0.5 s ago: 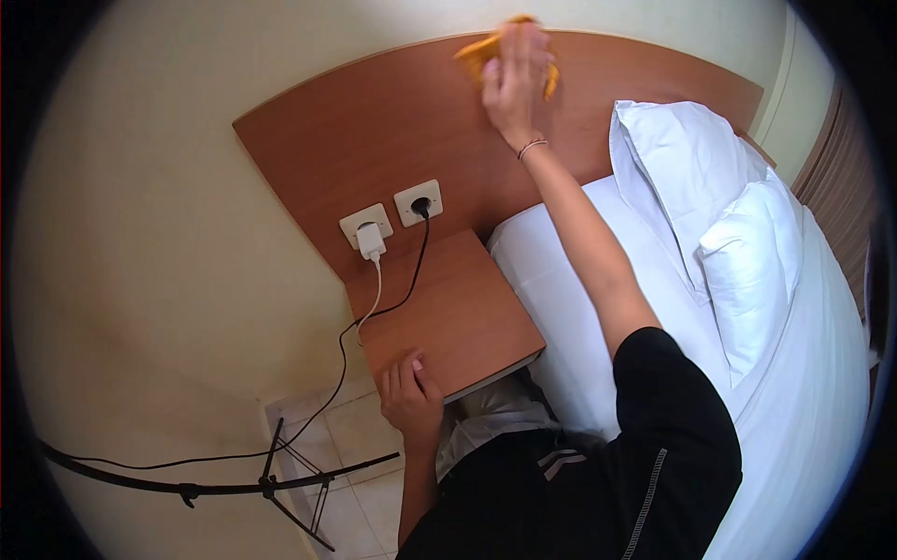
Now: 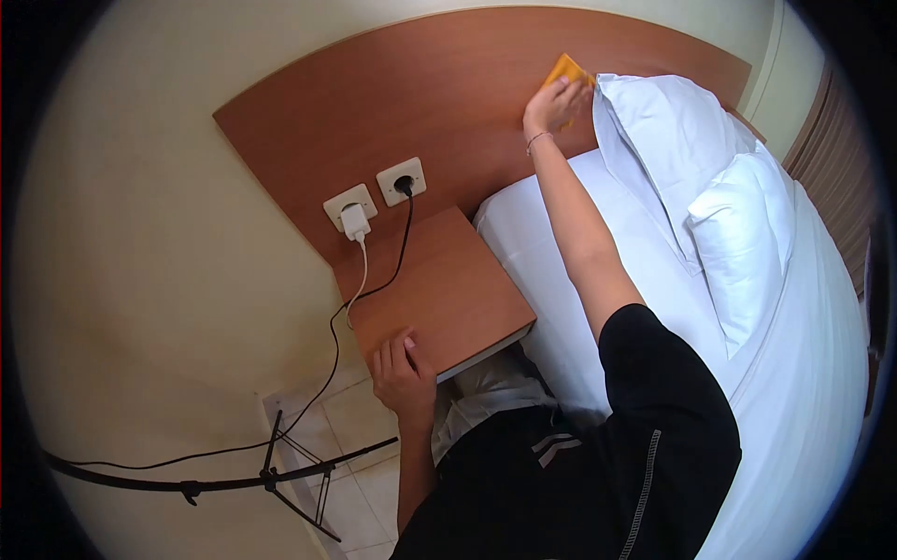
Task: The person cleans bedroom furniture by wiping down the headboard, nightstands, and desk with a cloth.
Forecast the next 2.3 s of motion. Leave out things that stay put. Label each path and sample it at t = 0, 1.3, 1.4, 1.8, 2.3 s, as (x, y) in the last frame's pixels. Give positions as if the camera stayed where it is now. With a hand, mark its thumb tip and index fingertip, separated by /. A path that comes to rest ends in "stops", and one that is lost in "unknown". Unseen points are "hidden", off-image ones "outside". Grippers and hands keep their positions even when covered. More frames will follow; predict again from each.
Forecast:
orange cleaning cloth: (566, 84) (445, 108) (456, 135) (478, 163) (469, 138)
right hand: (564, 80)/(582, 78) (434, 138)/(412, 119) (454, 150)/(427, 142) (481, 184)/(450, 179) (465, 179)/(436, 154)

